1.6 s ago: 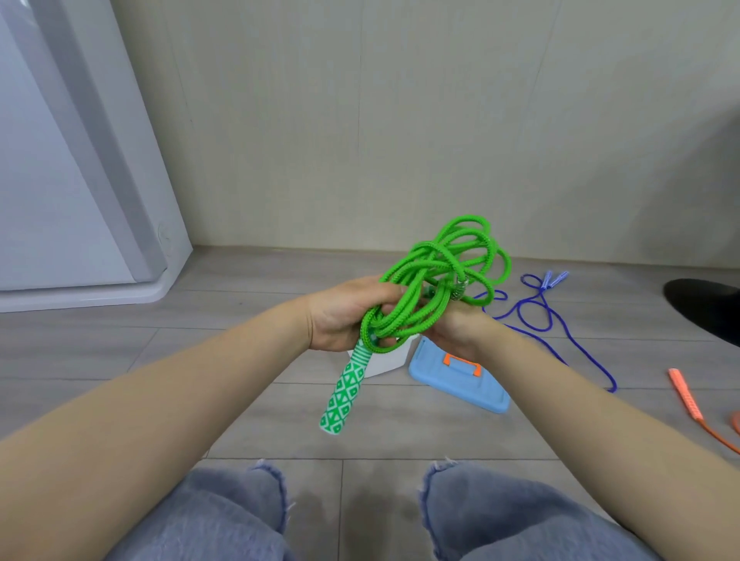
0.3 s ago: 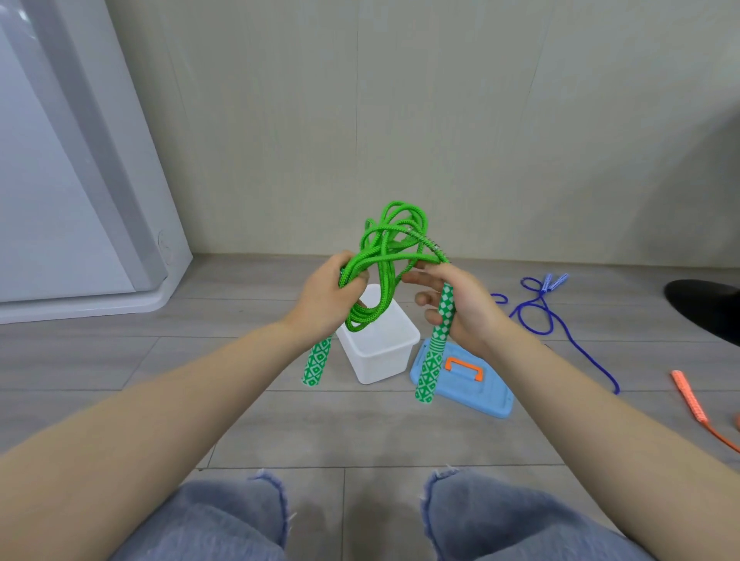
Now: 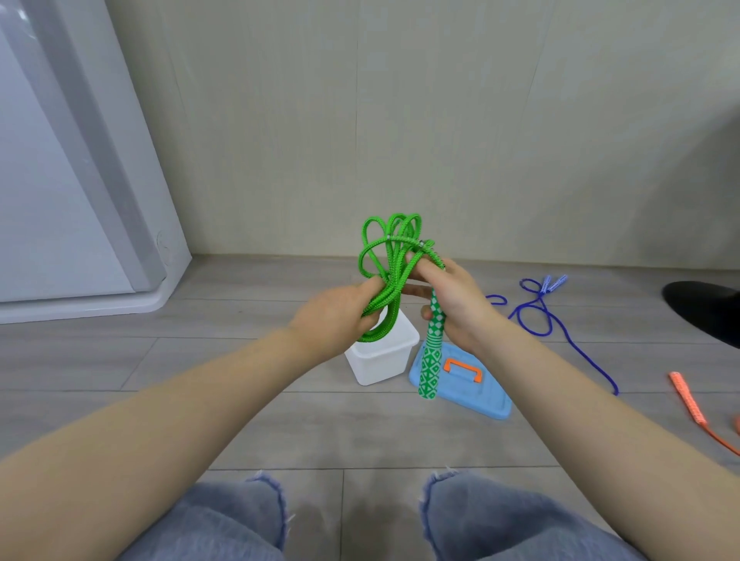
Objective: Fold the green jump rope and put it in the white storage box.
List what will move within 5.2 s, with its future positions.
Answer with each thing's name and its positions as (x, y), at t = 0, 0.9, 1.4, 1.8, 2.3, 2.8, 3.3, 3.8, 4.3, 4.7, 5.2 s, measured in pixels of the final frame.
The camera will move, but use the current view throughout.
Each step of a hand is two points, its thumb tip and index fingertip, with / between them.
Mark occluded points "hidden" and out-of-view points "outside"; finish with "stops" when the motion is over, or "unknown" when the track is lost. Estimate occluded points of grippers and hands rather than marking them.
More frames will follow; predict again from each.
green jump rope: (395, 268) (424, 268) (415, 275) (398, 272) (391, 288) (356, 290) (372, 320) (368, 351) (336, 296) (334, 288) (347, 273)
left hand: (378, 306)/(378, 288) (373, 310)/(388, 288) (420, 327)/(404, 260) (421, 312)/(390, 275) (410, 330)/(408, 328) (351, 311)/(348, 319) (367, 349)/(361, 353) (360, 362)/(358, 362) (362, 305)/(365, 306) (355, 302)/(364, 300) (365, 282)/(376, 284)
right hand: (407, 255)/(400, 257) (404, 274)/(415, 264) (411, 283)/(411, 269) (391, 276)/(404, 251) (385, 289)/(394, 266) (388, 254)/(394, 276) (413, 355)/(434, 367) (362, 321)/(364, 336) (372, 323)/(380, 331) (399, 311)/(406, 331) (390, 325)/(388, 317)

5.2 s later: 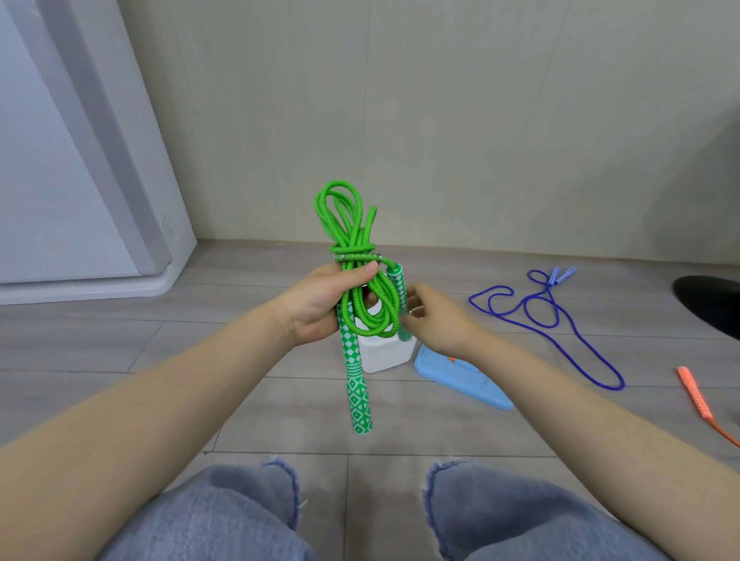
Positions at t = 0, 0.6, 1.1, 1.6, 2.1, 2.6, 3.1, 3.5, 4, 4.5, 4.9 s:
green jump rope: (358, 259) (363, 249) (358, 238) (362, 239) (368, 247) (367, 249) (362, 253) (364, 253) (354, 257) (366, 248) (329, 257)
left hand: (377, 268)/(389, 271) (387, 258)/(395, 263) (381, 254)/(378, 250) (387, 259)/(385, 247) (387, 260)/(386, 254) (379, 257)/(387, 253) (373, 261)/(384, 257) (375, 257)/(390, 261) (365, 262)/(379, 265) (368, 251)/(384, 250) (339, 242)/(342, 233)
right hand: (401, 313)/(399, 305) (388, 290)/(384, 285) (369, 302)/(381, 278) (390, 296)/(384, 280) (396, 306)/(383, 279) (397, 298)/(387, 273) (386, 300)/(382, 270) (389, 311)/(399, 286) (392, 311)/(408, 298) (388, 301)/(401, 298) (400, 337)/(402, 334)

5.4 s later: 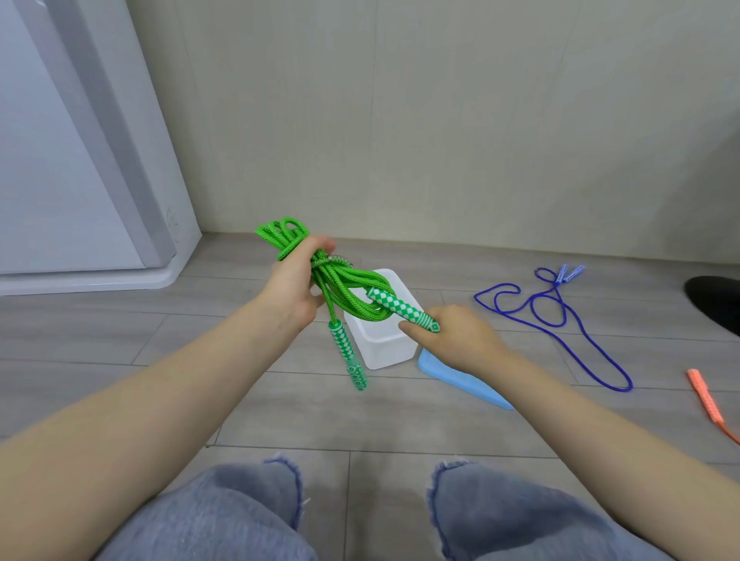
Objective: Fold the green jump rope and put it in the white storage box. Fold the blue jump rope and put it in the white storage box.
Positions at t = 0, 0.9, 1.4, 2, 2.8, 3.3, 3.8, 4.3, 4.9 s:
green jump rope: (331, 273) (319, 290) (348, 263) (380, 290) (373, 306) stops
blue jump rope: (546, 311) (546, 311) (546, 311) (546, 311) (546, 311) (546, 311) (547, 314) (543, 310) (491, 299)
left hand: (333, 242)/(329, 245) (298, 265)/(295, 268) (328, 233)/(340, 245) (363, 287)/(369, 281) (383, 318)/(379, 317) (429, 317)/(430, 304) (425, 339)/(434, 332) (432, 335)/(435, 336) (429, 289)/(453, 302)
right hand: (404, 322)/(437, 339) (412, 363)/(431, 373) (330, 346)/(325, 330) (391, 305)/(393, 305) (380, 302)/(384, 298) (460, 297)/(456, 291) (557, 364)/(572, 357) (538, 362)/(545, 365) (445, 315)/(445, 309)

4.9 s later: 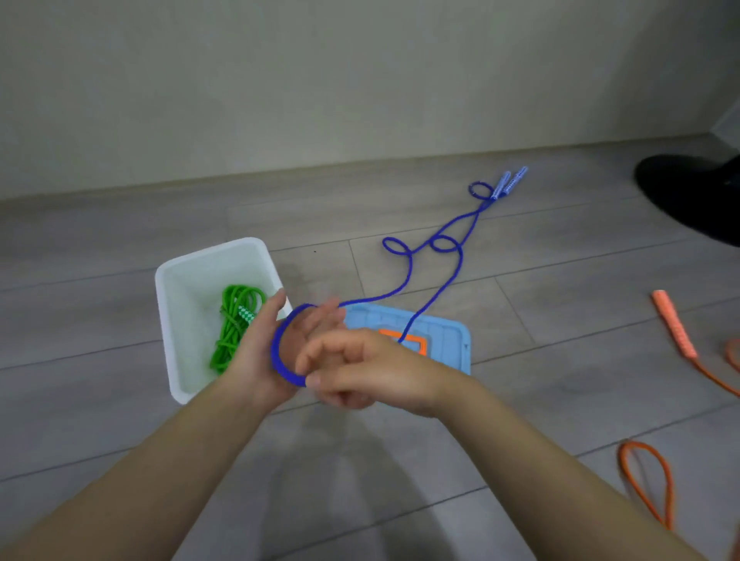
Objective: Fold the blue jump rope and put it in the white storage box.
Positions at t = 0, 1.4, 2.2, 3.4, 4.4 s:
blue jump rope: (410, 272) (273, 439) (363, 407) (333, 360) (280, 405)
left hand: (290, 293)/(340, 309) (218, 409)/(249, 419) (254, 515)/(277, 483) (187, 389)/(227, 392) (153, 380)/(166, 403)
right hand: (310, 379)/(304, 373) (264, 554)/(267, 550) (316, 368)/(303, 324) (298, 366)/(295, 383) (252, 509)/(276, 537)

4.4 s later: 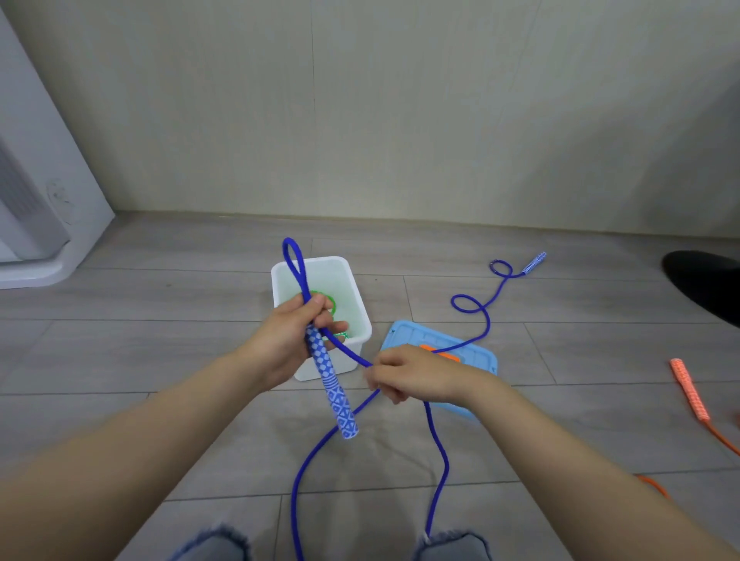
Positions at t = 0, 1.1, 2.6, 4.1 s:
blue jump rope: (358, 359) (342, 376) (331, 335) (319, 341)
left hand: (321, 296)/(330, 306) (372, 333)/(367, 363) (338, 295)/(352, 312) (337, 303)/(331, 331)
right hand: (366, 372)/(376, 391) (389, 304)/(387, 311) (361, 347)/(344, 338) (394, 315)/(399, 333)

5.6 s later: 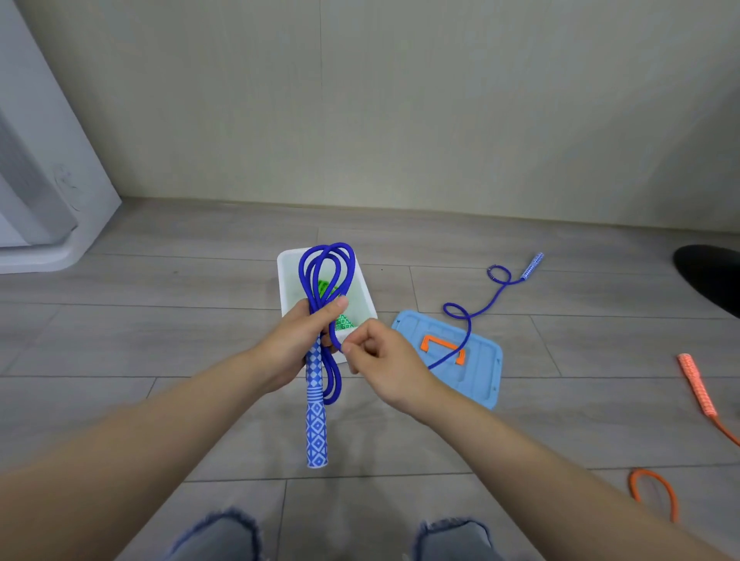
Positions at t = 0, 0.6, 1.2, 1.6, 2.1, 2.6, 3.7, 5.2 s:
blue jump rope: (324, 318) (276, 325) (286, 328) (327, 337) (336, 357) (270, 313) (324, 329) (341, 350)
left hand: (348, 298)/(346, 314) (278, 297)/(280, 298) (303, 294)/(301, 299) (355, 316)/(352, 330) (361, 344)/(359, 354) (272, 283)/(275, 293) (350, 333)/(348, 320) (368, 341)/(367, 346)
right hand: (343, 343)/(348, 350) (402, 356)/(427, 394) (426, 328)/(419, 338) (383, 310)/(379, 320) (381, 310)/(380, 320) (443, 322)/(447, 344) (341, 357)/(338, 366) (372, 316)/(374, 328)

